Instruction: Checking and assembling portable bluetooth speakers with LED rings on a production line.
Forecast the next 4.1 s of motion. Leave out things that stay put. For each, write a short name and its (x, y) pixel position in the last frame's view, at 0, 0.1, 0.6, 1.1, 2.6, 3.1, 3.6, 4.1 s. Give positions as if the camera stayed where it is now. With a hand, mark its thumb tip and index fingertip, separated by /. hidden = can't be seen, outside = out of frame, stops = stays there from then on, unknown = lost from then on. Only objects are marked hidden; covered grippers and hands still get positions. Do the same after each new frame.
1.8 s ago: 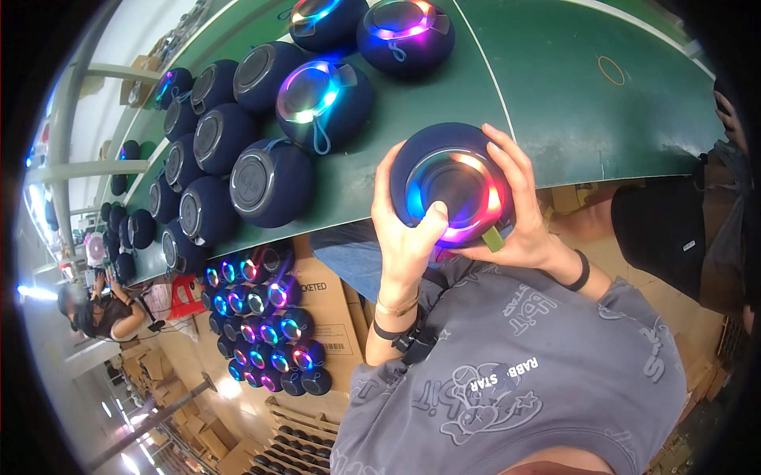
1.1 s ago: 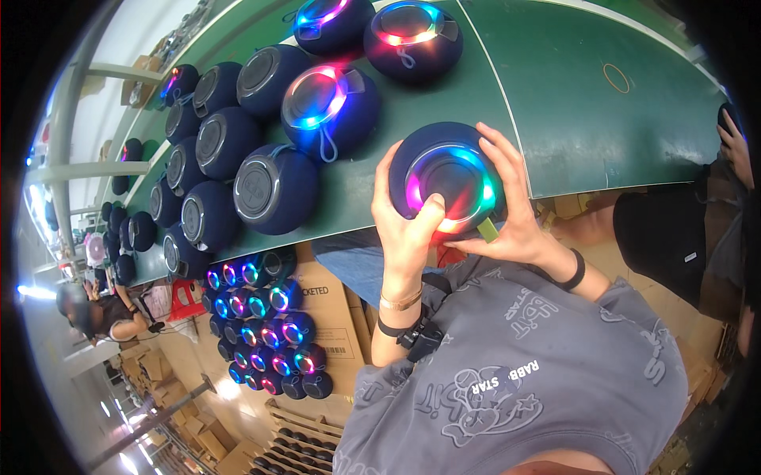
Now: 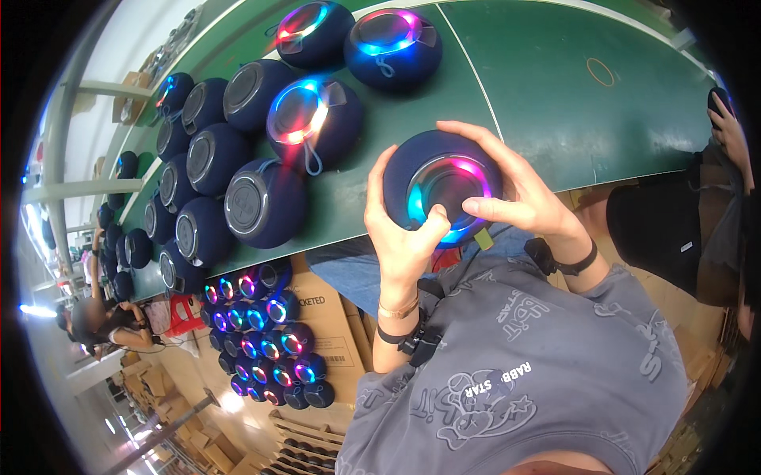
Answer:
navy round LED speaker: (444, 188) (443, 188) (449, 184) (454, 185) (419, 191) (323, 359) (320, 347) (275, 391)
green USB stick: (484, 240) (485, 239) (487, 236) (494, 237) (479, 188) (459, 191) (437, 195) (415, 199)
left hand: (438, 209)/(398, 147) (441, 205)/(396, 147) (411, 194)/(394, 148) (424, 198)/(403, 148) (471, 219)/(369, 180) (364, 338)/(297, 379) (374, 340)/(288, 368) (302, 377)/(260, 411)
right hand: (465, 208)/(444, 129) (466, 208)/(446, 128) (470, 204)/(453, 123) (473, 195)/(460, 123) (482, 197)/(475, 177) (385, 315)/(356, 317) (404, 307)/(384, 300) (429, 206)/(421, 195)

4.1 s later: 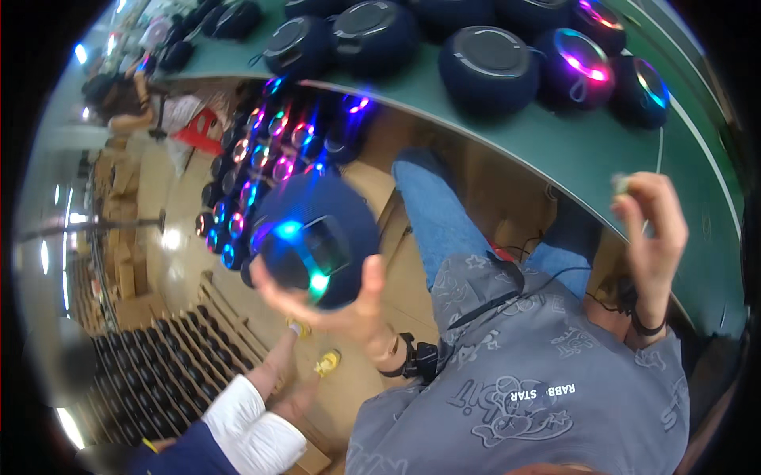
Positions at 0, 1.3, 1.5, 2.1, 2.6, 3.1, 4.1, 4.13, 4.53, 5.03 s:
navy round LED speaker: (315, 241) (302, 302) (304, 299) hidden hidden hidden hidden hidden hidden hidden
green USB stick: (620, 184) hidden hidden (625, 196) hidden hidden (674, 205) stops
navy round LED speaker: hidden hidden hidden hidden (732, 288) hidden (687, 202) (687, 201) (674, 205) (674, 214)
round dark rubber button pad: hidden hidden hidden (713, 253) (711, 256) (709, 194) (648, 198) (648, 197) (644, 194) (651, 198)
left hand: (375, 246)/(263, 254) (329, 289)/(295, 310) (326, 286)/(297, 307) (437, 200)/(407, 179) (676, 274)/(714, 227) (678, 246)/(710, 166) (617, 210)/(636, 197) (617, 210)/(636, 195) (607, 203)/(628, 195) (619, 195)/(632, 195)
right hand: (623, 198)/(628, 186) (673, 146)/(672, 134) (678, 156)/(677, 144) (623, 200)/(626, 201) (629, 205)/(635, 196) (653, 251)/(660, 254) (603, 238)/(657, 180) (603, 238)/(657, 180) (603, 233)/(658, 178) (618, 235)/(662, 184)

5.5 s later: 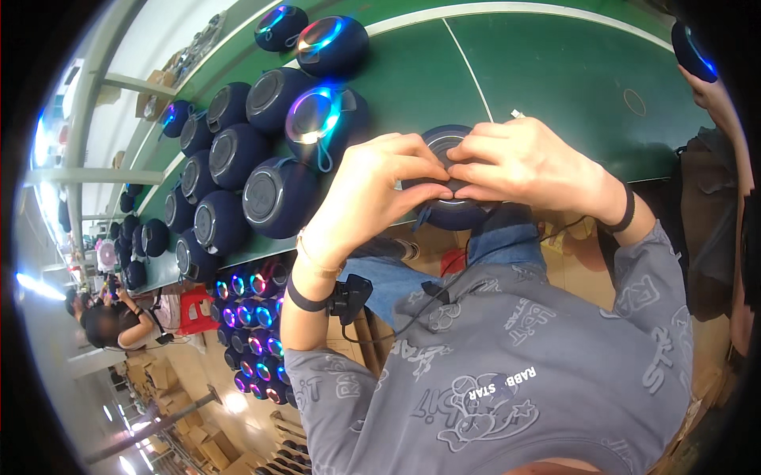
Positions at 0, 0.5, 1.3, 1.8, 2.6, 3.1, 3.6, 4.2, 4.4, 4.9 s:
navy round LED speaker: (449, 177) (449, 176) (451, 174) (451, 171) (451, 171) (451, 171) (451, 171) (454, 168) (459, 162) (452, 155)
round dark rubber button pad: (447, 154) (445, 160) (469, 104) (481, 211) (494, 262) (498, 258) (512, 117) (504, 109) (477, 112) (449, 117)
left hand: (442, 196)/(447, 172) (433, 204)/(440, 180) (451, 197)/(411, 137) (455, 223)/(449, 206) (418, 210)/(430, 164) (419, 208)/(430, 174) (421, 208)/(433, 183) (495, 212)/(410, 173) (487, 211)/(403, 159) (490, 215)/(422, 141)
right hand: (475, 188)/(467, 171) (479, 192)/(468, 169) (493, 86)/(482, 96) (504, 238)/(496, 217) (515, 302)/(497, 270) (522, 293)/(508, 267) (538, 116)/(504, 108) (530, 102)/(499, 99) (506, 124)/(484, 123) (472, 119)/(460, 127)

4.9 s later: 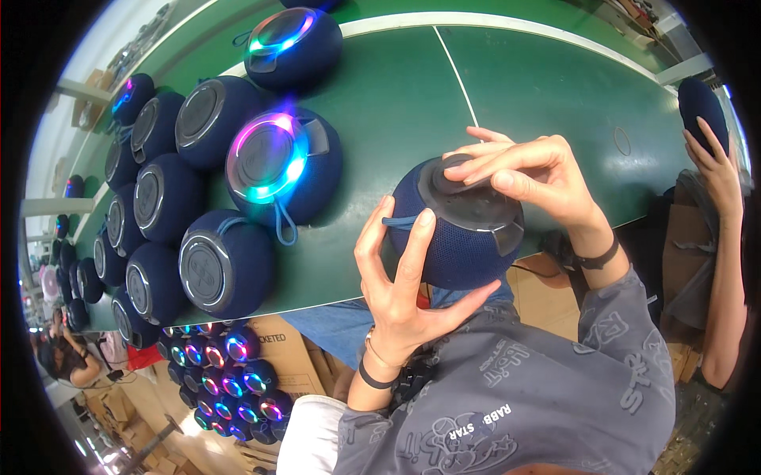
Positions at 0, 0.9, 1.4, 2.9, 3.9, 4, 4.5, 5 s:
navy round LED speaker: (455, 222) (453, 221) (453, 221) (446, 257) (448, 254) (448, 253) (425, 232) (447, 79)
round dark rubber button pad: (460, 175) (457, 178) (456, 179) (456, 265) (458, 254) (457, 252) (427, 224) (455, 54)
left hand: (484, 281)/(423, 208) (480, 280)/(413, 202) (482, 280)/(418, 202) (458, 308)/(441, 278) (465, 292)/(439, 273) (464, 292)/(437, 271) (464, 269)/(411, 236) (470, 119)/(418, 37)
right hand: (492, 183)/(471, 189) (490, 191)/(470, 192) (490, 196)/(474, 197) (490, 251)/(478, 173) (459, 260)/(445, 193) (460, 274)/(445, 196) (513, 180)/(521, 146) (530, 168)/(534, 162)

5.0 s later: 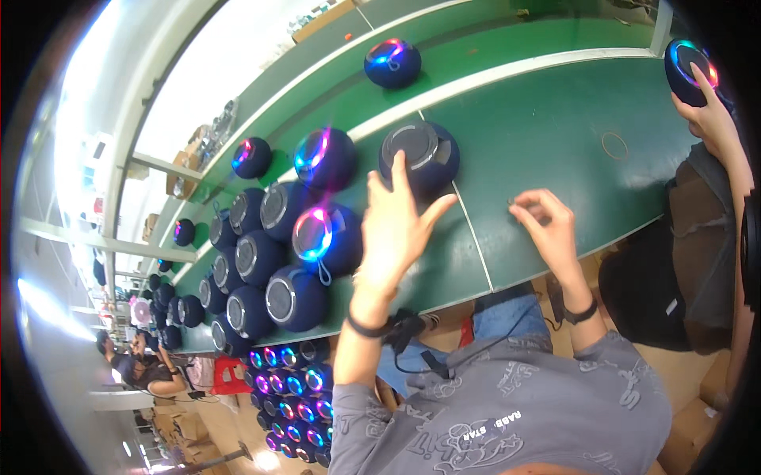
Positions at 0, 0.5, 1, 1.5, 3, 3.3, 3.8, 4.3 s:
green USB stick: (508, 210) (517, 211) (559, 165) (428, 123) (431, 132) (430, 174) (424, 273) (430, 275)
navy round LED speaker: (392, 63) (399, 67) (372, 104) (408, 263) (407, 281) (411, 274) (421, 292) (430, 298)
left hand: (441, 186)/(383, 141) (414, 80)/(380, 42) (404, 161)/(332, 60) (425, 303)/(380, 230) (440, 336)/(353, 265) (442, 308)/(373, 258) (436, 338)/(379, 267) (440, 345)/(391, 268)
right hand: (513, 209)/(517, 202) (517, 219)/(516, 209) (550, 179)/(530, 162) (439, 137)/(415, 137) (444, 147)/(421, 146) (441, 146)/(417, 135) (448, 268)/(435, 260) (447, 278)/(441, 270)

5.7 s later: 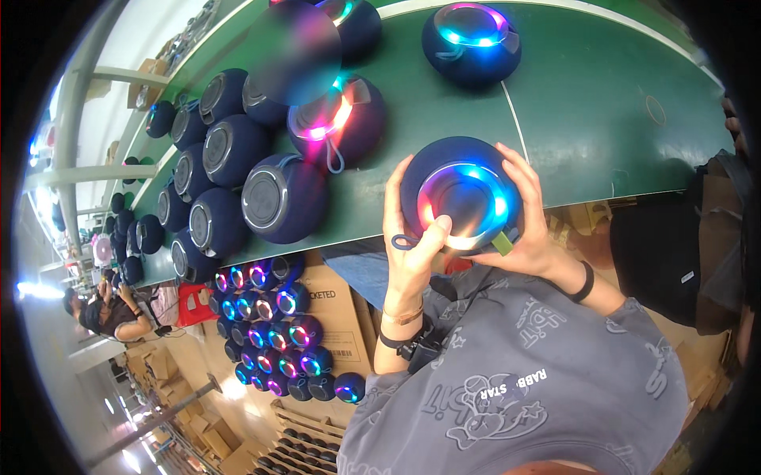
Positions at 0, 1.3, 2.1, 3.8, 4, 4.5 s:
left hand: (448, 218)/(414, 159) (461, 222)/(416, 157) (458, 223)/(418, 156) (447, 208)/(420, 158) (432, 200)/(417, 157) (432, 201)/(414, 159)
right hand: (464, 251)/(500, 158) (500, 213)/(481, 135) unknown

